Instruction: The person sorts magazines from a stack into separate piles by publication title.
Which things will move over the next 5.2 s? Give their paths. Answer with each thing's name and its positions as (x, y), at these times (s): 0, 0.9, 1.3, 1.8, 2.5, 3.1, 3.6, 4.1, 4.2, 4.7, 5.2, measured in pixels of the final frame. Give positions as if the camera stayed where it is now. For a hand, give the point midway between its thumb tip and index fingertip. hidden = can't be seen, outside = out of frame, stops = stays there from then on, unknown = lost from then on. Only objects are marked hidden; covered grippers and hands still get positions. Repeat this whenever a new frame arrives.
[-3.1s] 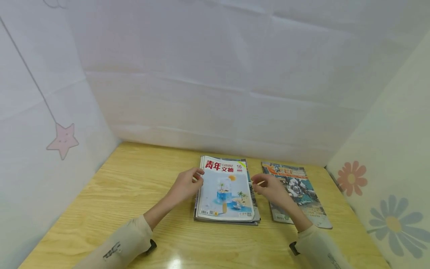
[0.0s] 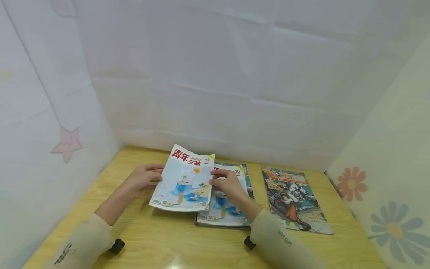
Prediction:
white magazine with blue popsicle cover: (185, 179) (161, 179) (161, 180) (169, 182) stops
white magazine with blue popsicle cover: (223, 197) (223, 197) (223, 197) (223, 197) (223, 197) (223, 197) (226, 193) (226, 194) (227, 193) (228, 191) (227, 183)
left hand: (158, 172) (135, 174) (135, 175) (139, 171) (171, 179) (191, 187) (196, 188) (197, 185) (198, 184) (202, 184) (199, 179)
right hand: (205, 177) (178, 178) (178, 180) (180, 182) (203, 184) (230, 192) (240, 194) (240, 193) (241, 193) (243, 191) (243, 188)

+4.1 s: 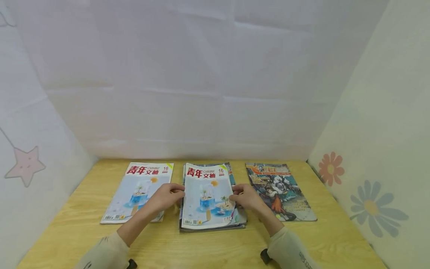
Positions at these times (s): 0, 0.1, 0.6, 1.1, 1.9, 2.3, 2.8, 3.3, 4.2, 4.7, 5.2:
white magazine with blue popsicle cover: (209, 195) (209, 194) (210, 192) (208, 184) (201, 178) (185, 179) (163, 175) (142, 177) (129, 184) (126, 185) (125, 186)
left hand: (179, 190) (181, 189) (184, 188) (180, 184) (172, 178) (159, 180) (140, 177) (122, 180) (111, 187) (110, 185) (116, 182)
right hand: (225, 193) (225, 193) (228, 190) (228, 187) (224, 181) (211, 180) (193, 179) (174, 182) (161, 187) (160, 188) (168, 186)

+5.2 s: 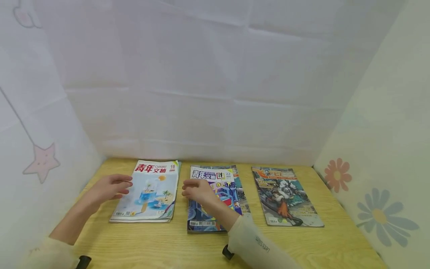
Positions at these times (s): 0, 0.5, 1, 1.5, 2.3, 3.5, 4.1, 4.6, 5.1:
purple illustrated magazine: (215, 197) (215, 197) (215, 197) (215, 195) (214, 187) (173, 183) (151, 182) (148, 182) (148, 186)
left hand: (126, 182) (158, 189) (176, 190) (185, 191) (186, 185) (144, 179) (123, 178) (119, 180) (122, 172)
right hand: (177, 187) (206, 187) (228, 191) (231, 191) (231, 182) (194, 179) (171, 181) (166, 182) (176, 179)

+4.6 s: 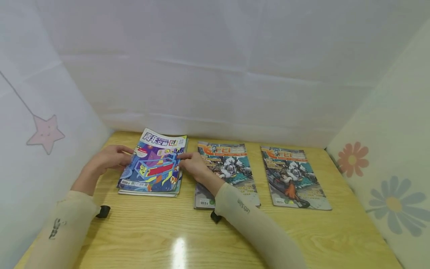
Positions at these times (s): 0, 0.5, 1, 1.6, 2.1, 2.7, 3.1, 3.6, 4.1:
comic magazine with orange title: (226, 173) (226, 173) (226, 173) (226, 173) (226, 173) (226, 176) (227, 174) (228, 173) (240, 172)
left hand: (128, 157) (131, 150) (157, 153) (182, 170) (190, 171) (192, 172) (195, 169) (193, 169) (205, 167)
right hand: (173, 161) (183, 159) (199, 161) (224, 171) (242, 174) (245, 174) (246, 168) (247, 168) (261, 168)

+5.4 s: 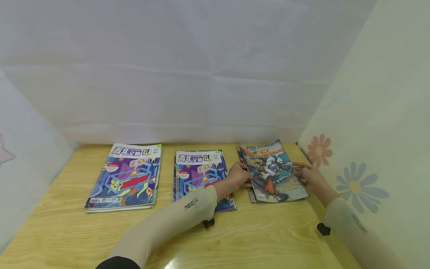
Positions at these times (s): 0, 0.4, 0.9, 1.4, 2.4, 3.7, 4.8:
purple illustrated magazine: (201, 179) (201, 179) (201, 179) (201, 179) (201, 179) (204, 174) (171, 168)
left hand: (244, 171) (241, 170) (240, 172) (218, 181) (175, 177) (177, 174) (139, 167)
right hand: (289, 167) (288, 169) (278, 162) (251, 168) (222, 178) (222, 170) (197, 163)

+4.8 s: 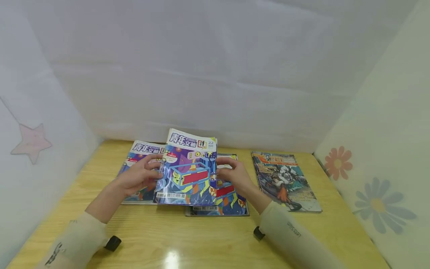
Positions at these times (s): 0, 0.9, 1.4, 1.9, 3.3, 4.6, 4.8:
purple illustrated magazine: (189, 168) (147, 165) (146, 166) stops
purple illustrated magazine: (223, 190) (223, 190) (223, 190) (223, 190) (223, 190) (222, 176) (223, 173)
left hand: (157, 165) (118, 162) (117, 162) (130, 159) (188, 179) (193, 175) (193, 173)
right hand: (212, 165) (170, 164) (167, 166) (176, 168) (235, 180) (236, 177) (237, 169)

